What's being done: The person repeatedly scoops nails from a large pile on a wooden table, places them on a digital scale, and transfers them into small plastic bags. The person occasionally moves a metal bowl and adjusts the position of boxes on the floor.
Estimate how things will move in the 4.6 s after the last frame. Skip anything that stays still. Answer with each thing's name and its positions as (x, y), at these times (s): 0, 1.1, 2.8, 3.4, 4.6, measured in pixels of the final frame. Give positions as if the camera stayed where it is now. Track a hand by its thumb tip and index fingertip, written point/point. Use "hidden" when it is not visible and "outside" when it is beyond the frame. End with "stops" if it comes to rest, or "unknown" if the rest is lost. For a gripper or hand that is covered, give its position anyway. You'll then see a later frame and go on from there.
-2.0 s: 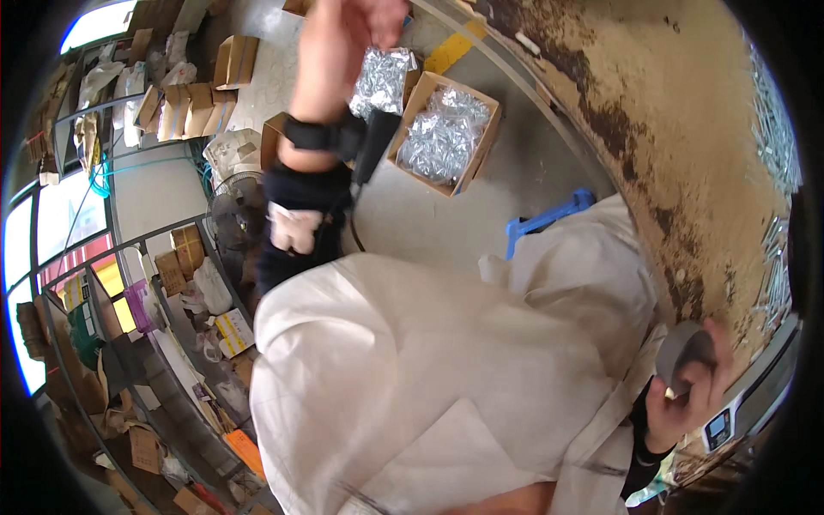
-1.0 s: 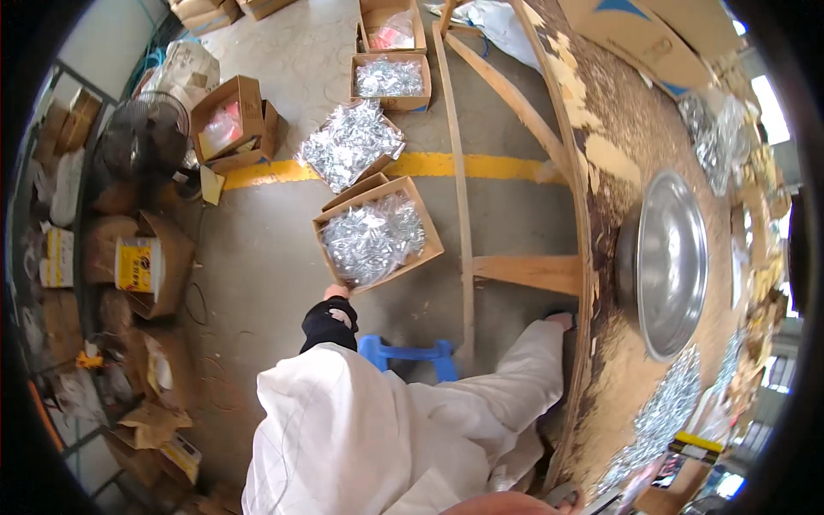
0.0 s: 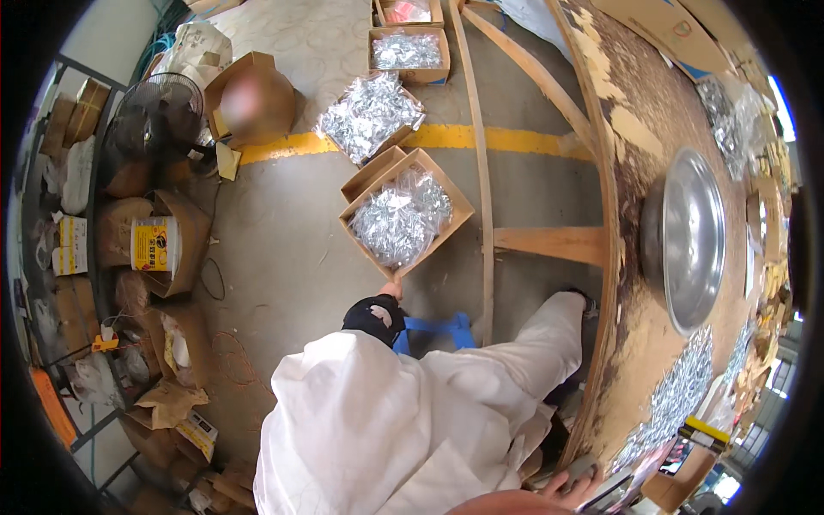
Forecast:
cardboard box of bagged nails: (406, 215) (464, 388) (384, 192) (392, 198) (394, 218)
left hand: (400, 276)/(398, 289) (365, 360)/(365, 338) (436, 230)/(438, 228) (424, 235)/(424, 225) (441, 252)/(438, 254)
right hand: (569, 468)/(586, 465) (556, 465)/(565, 469) (441, 180)/(440, 174) (409, 153)/(412, 143) (409, 162)/(409, 160)

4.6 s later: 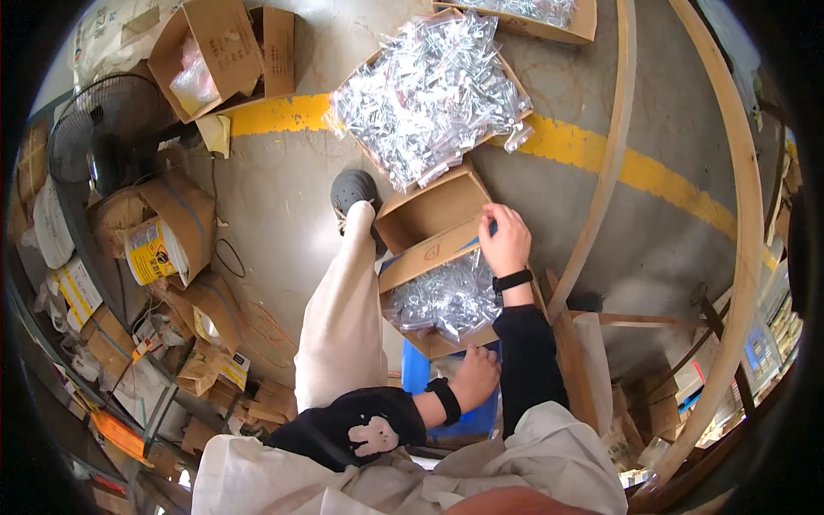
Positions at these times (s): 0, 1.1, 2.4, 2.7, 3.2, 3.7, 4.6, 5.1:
cardboard box of bagged nails: (447, 291) (460, 277) (467, 275) (469, 276) (476, 272) (469, 277) (468, 279) (470, 260)
left hand: (488, 376)/(486, 367) (473, 348)/(477, 332) (476, 354)/(482, 336) (482, 354)/(486, 340) (490, 356)/(492, 342) (481, 362)/(483, 347) (485, 360)/(486, 348) (476, 344)/(479, 330)
right hand: (486, 217)/(489, 210) (509, 284)/(539, 255) (530, 262)/(541, 244) (537, 257)/(543, 242) (540, 258)/(548, 241) (536, 262)/(546, 246) (533, 266)/(543, 251) (521, 269)/(540, 250)

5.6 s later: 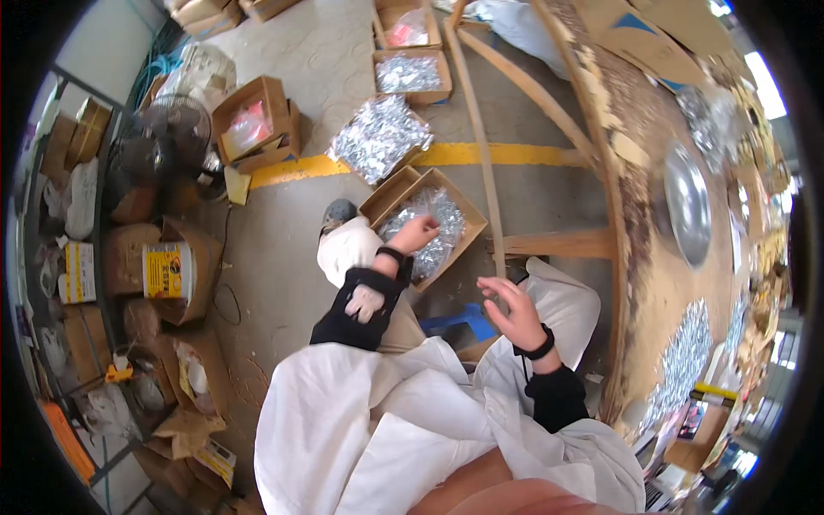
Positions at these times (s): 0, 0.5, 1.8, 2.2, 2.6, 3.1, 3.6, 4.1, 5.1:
small translucent plastic cup: hidden (651, 427) (657, 410) (645, 478) (632, 513) (640, 492) (633, 490) (641, 490) (641, 491)
left hand: (437, 233)/(435, 226) (505, 317)/(514, 311) (638, 398)/(657, 387) (623, 469)/(645, 467) (613, 511)/outside (645, 468)/(665, 463) (642, 410)/(672, 398) (647, 399)/(663, 397) (656, 393)/(664, 387)
right hand: (488, 304)/(483, 281) (619, 476)/(628, 467) (634, 488)/(643, 483) (628, 492)/(637, 488) (605, 510)/(642, 491) (627, 490)/(648, 485) (628, 490)/(635, 489) (634, 485)/(653, 488) (633, 486)/(654, 487)

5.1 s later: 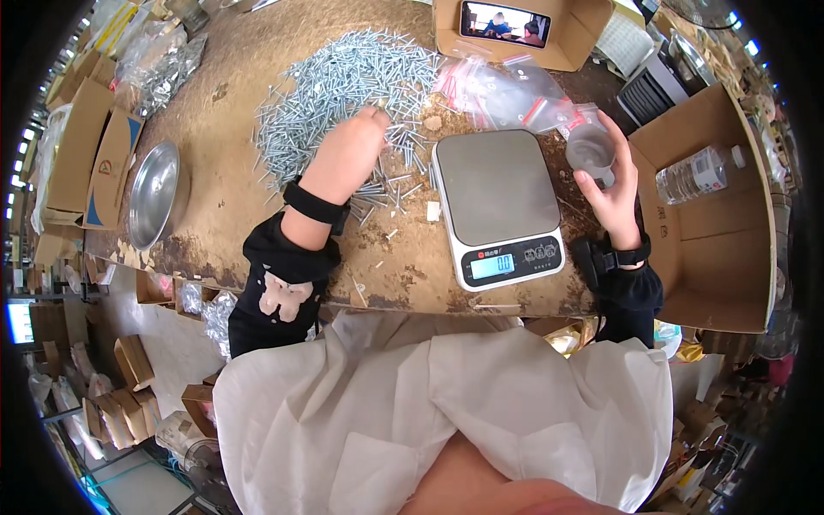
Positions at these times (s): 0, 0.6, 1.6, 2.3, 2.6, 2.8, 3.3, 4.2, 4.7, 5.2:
small translucent plastic cup: (591, 152) (503, 187) stops
handful of nails: (376, 122) (488, 138) (502, 192) stops
single steel nail: hidden hidden (544, 193) hidden hidden hidden (548, 158) hidden hidden hidden
left hand: (386, 141)/(381, 126) (489, 147)/(495, 129) (467, 169)/(475, 116) (465, 158)/(472, 122) (394, 109)/(402, 75) (454, 150)/(480, 127) (460, 128)/(461, 120) (382, 239)/(385, 210) (378, 197)/(366, 192) (399, 113)/(376, 115)
right hand: (574, 168)/(600, 113) (504, 223)/(505, 153) (567, 158)/(561, 119) (562, 158)/(554, 143) (545, 183)/(520, 164) (540, 185)/(527, 175) (548, 168)/(550, 161) (573, 146)/(572, 138) (558, 156)/(557, 148) (596, 149)/(608, 158)

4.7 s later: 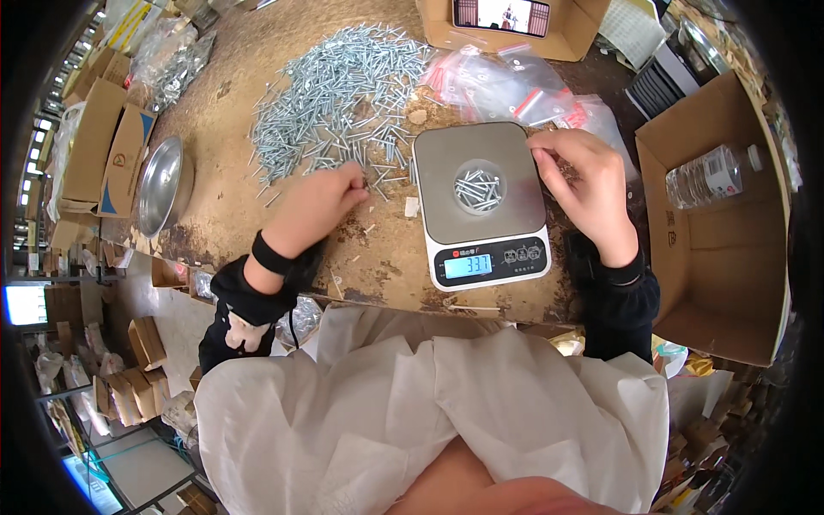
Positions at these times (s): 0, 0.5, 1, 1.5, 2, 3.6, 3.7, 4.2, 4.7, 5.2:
small translucent plastic cup: (479, 188) (479, 188) (479, 188) (479, 188) (479, 188) (479, 188) (479, 188) (517, 192) (511, 208) (564, 164)
handful of nails: (478, 191) (478, 191) (478, 191) (478, 191) (478, 191) (478, 191) (478, 191) (514, 188) (497, 201) (483, 213)
small clear zip bag: hidden (597, 145) (606, 150) (599, 139) (512, 243) (386, 129) (393, 131) (471, 195) (486, 225) (482, 213)
left hand: (362, 192)/(350, 187) (376, 108)/(353, 111) (428, 139)/(410, 142) (455, 176)/(440, 172) (488, 291)/(492, 265) (424, 157)/(419, 116) (423, 149)/(419, 112) (491, 220)/(492, 182) (510, 262)/(531, 212) (506, 245)/(508, 220)
right hand: (542, 149)/(541, 140) (597, 144)/(612, 154) (612, 141)/(624, 155) (611, 140)/(609, 112) (485, 279)/(474, 268) (504, 217)/(487, 118) (504, 218)/(482, 124) (514, 218)/(493, 126) (491, 234)/(487, 146) (599, 132)/(526, 107)

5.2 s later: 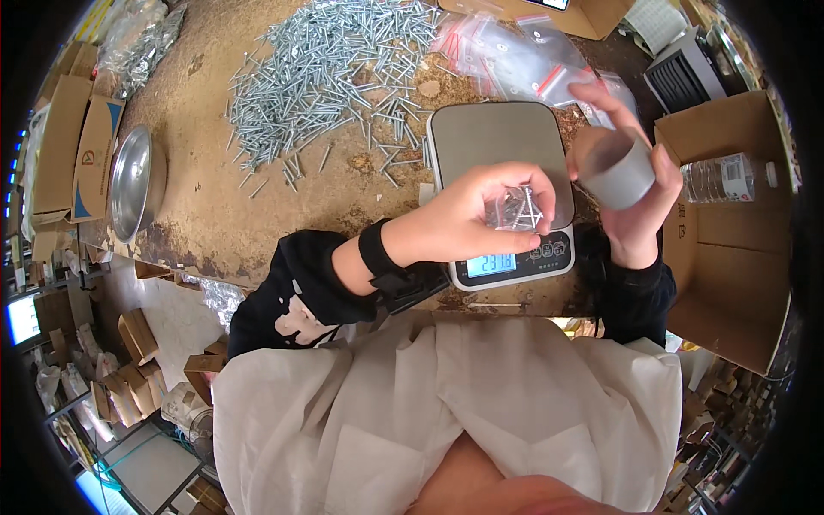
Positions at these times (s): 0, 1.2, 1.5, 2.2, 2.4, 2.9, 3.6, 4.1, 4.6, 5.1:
small translucent plastic cup: (614, 169) (521, 134) (521, 134) (521, 134) (521, 134) (521, 134) (521, 134) (521, 134) (610, 84) (556, 113)
handful of nails: (518, 211) (492, 199) (493, 190) (504, 212) (498, 213) (506, 199) (500, 187) stops
small clear zip bag: (515, 210) (493, 197) (491, 188) (504, 210) (500, 212) (517, 191) (522, 166) (522, 166) (522, 166) (535, 163)
single steel nail: hidden hidden (549, 197) (524, 205) hidden hidden hidden hidden hidden hidden
left hand: (541, 247)/(544, 220) (518, 228)/(529, 108) (516, 220)/(521, 103) (518, 230)/(551, 159) (526, 228)/(545, 142) (518, 202)/(522, 170) (473, 125)/(480, 97) (477, 130)/(484, 103) (480, 132)/(485, 107) (505, 206)/(523, 180)
right hand: (662, 146)/(566, 92) (521, 227)/(512, 199) (583, 169)/(586, 143) (544, 208)/(547, 197) (520, 225)/(521, 201) (547, 201)/(559, 187) (597, 129)/(596, 106) (571, 158)/(559, 138) (622, 114)/(624, 105) (580, 145)/(578, 135)

